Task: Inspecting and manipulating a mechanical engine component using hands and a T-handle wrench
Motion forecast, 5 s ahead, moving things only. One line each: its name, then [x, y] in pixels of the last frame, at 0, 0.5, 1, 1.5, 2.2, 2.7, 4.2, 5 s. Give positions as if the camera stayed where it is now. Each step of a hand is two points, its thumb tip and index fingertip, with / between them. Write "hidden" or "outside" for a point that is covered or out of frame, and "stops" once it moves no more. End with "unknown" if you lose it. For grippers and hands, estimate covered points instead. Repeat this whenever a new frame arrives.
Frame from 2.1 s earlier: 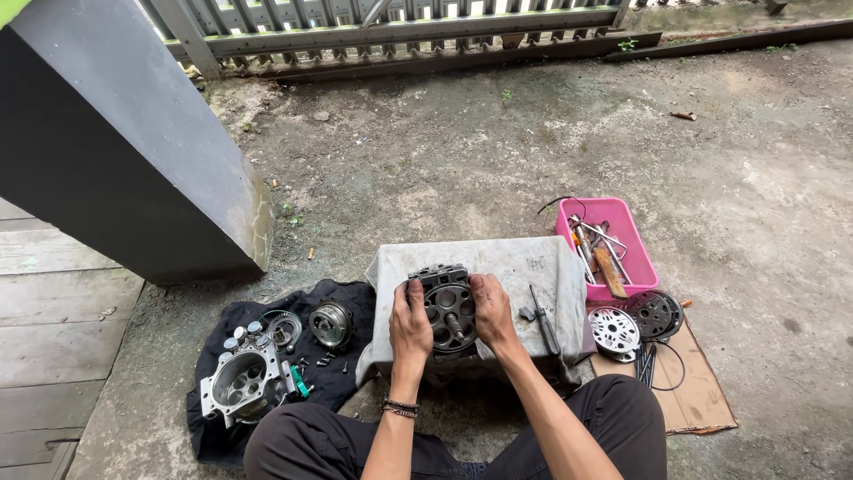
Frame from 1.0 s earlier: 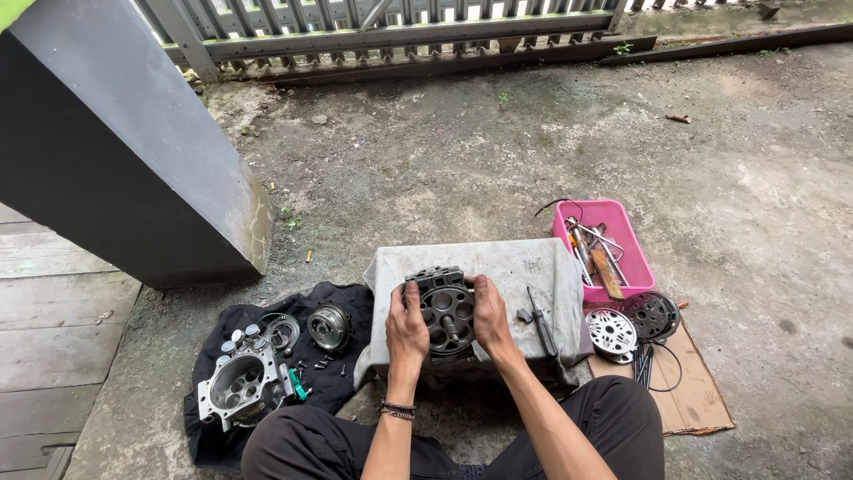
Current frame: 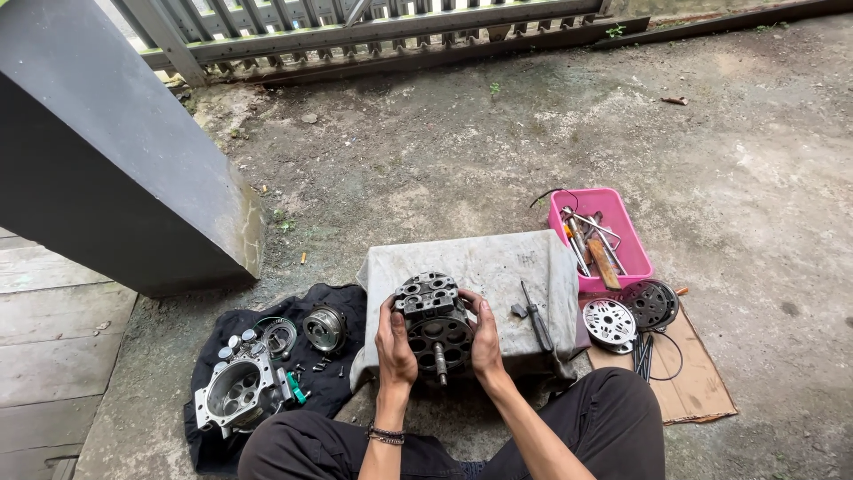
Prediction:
round metal compressor body with shaft: [435, 324] [435, 324] [437, 324] [437, 324] [434, 311] [435, 311] [467, 300] [447, 304]
left hand: [396, 314]/[403, 293] [391, 329]/[404, 296] [394, 330]/[407, 297] [395, 328]/[406, 297] [398, 289]/[407, 285] [410, 290]/[405, 274] [492, 310]/[426, 274] [453, 305]/[410, 288]
right hand: [482, 302]/[452, 289] [486, 302]/[455, 294] [485, 303]/[459, 302] [483, 302]/[459, 301] [471, 267]/[457, 286] [467, 266]/[455, 284] [507, 292]/[512, 280] [430, 297]/[473, 294]

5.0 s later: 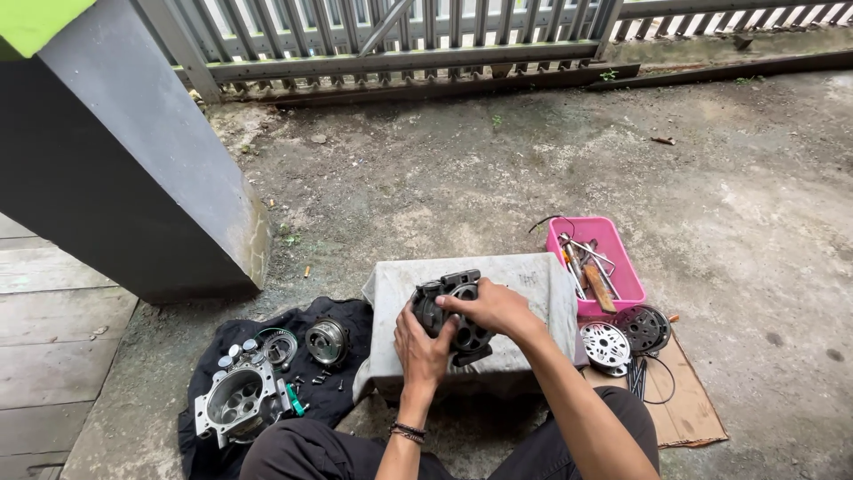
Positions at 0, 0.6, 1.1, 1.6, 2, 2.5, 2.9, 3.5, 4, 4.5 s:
round metal compressor body with shaft: [453, 315] [435, 304] [425, 292] [427, 286] [430, 291] [432, 296] [429, 295] [427, 294] [431, 294] [434, 294]
left hand: [461, 315]/[417, 298] [411, 298]/[404, 301] [403, 276]/[405, 302] [404, 268]/[404, 286] [408, 273]/[414, 278] [409, 285]/[407, 287] [406, 285]/[404, 285] [399, 290]/[405, 288] [407, 295]/[405, 264] [409, 297]/[408, 268]
right hand: [439, 306]/[477, 306] [456, 285]/[459, 297] [442, 265]/[446, 277] [443, 254]/[447, 264] [446, 265]/[450, 270] [467, 280]/[467, 284] [570, 298]/[563, 315] [568, 327]/[569, 325] [620, 307]/[628, 303] [621, 293]/[625, 282]

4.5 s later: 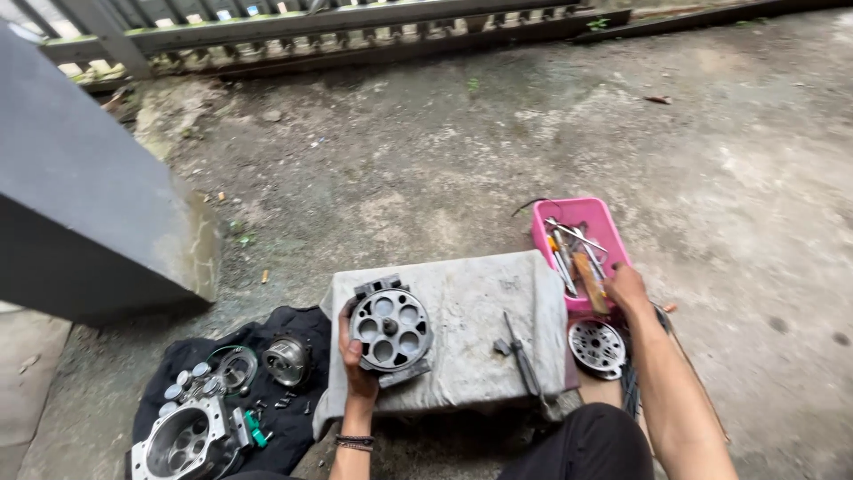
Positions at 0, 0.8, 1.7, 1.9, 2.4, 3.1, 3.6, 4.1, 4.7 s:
L-shaped metal wrench: [596, 261] [591, 255] [626, 266] [642, 269] [476, 429] [447, 453] [450, 449] stops
right hand: [610, 281]/[614, 267] [593, 280]/[609, 288] [645, 272]/[657, 294] [664, 277]/[665, 296] [529, 424]/[518, 415] [503, 435]/[503, 430] [507, 435]/[503, 430] [500, 441]/[498, 430] [507, 446]/[503, 431]

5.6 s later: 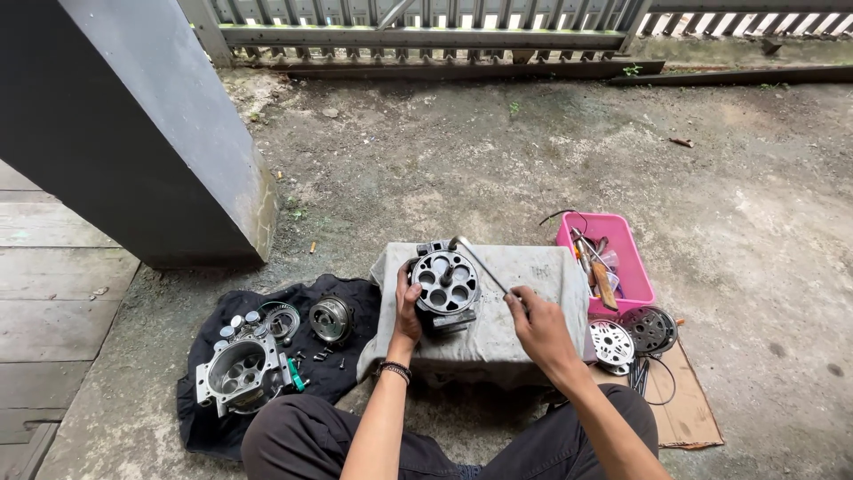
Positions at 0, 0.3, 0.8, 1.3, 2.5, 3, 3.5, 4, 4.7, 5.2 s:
round metal compressor body with shaft: [444, 287] [446, 287] [446, 288] [452, 285] [480, 301] [476, 303] [467, 301] [462, 291] stops
L-shaped metal wrench: [489, 273] [510, 245] [501, 262] [507, 276] [539, 283] [535, 286] [523, 279] [507, 232] [507, 322] [481, 349]
left hand: [419, 285]/[419, 258] [419, 286]/[418, 257] [420, 287]/[419, 257] [434, 285]/[423, 258] [480, 337]/[460, 274] [472, 291]/[468, 256] [449, 279]/[452, 263] [434, 291]/[434, 270] [422, 275]/[431, 281] [433, 263]/[435, 288]
right hand: [511, 298]/[508, 297] [526, 281]/[514, 279] [519, 292]/[511, 296] [504, 306]/[503, 316] [522, 305]/[531, 310] [516, 304]/[524, 313] [507, 286]/[512, 306] [489, 257]/[501, 264] [534, 357]/[528, 363] [508, 380]/[514, 373]

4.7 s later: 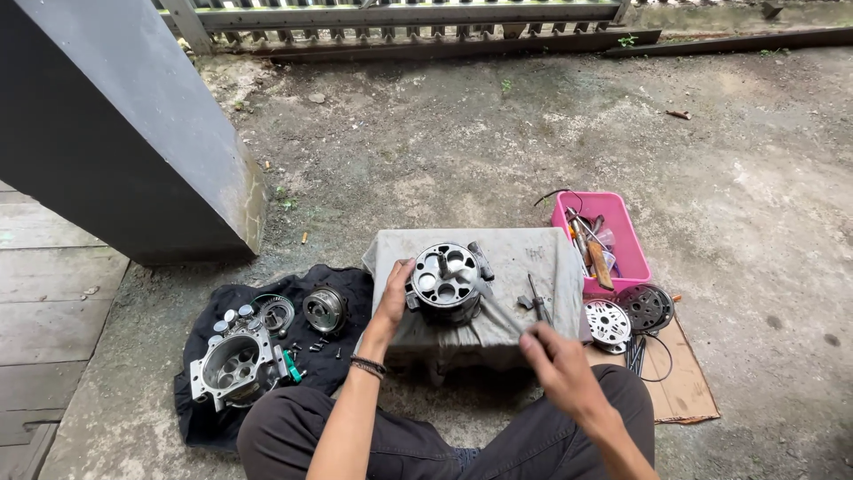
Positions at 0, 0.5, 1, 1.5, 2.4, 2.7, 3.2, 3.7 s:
L-shaped metal wrench: [496, 308] [471, 337] [466, 335] [464, 337] [505, 322] [519, 314] stops
left hand: [409, 264]/[420, 269] [420, 251]/[424, 276] stops
right hand: [524, 342]/[518, 349] [498, 367]/[504, 359] [494, 365]/[501, 358] [495, 370]/[499, 357] [531, 361]/[533, 352] [546, 351]/[551, 346] [554, 350]/[559, 342] [553, 349]/[556, 339]

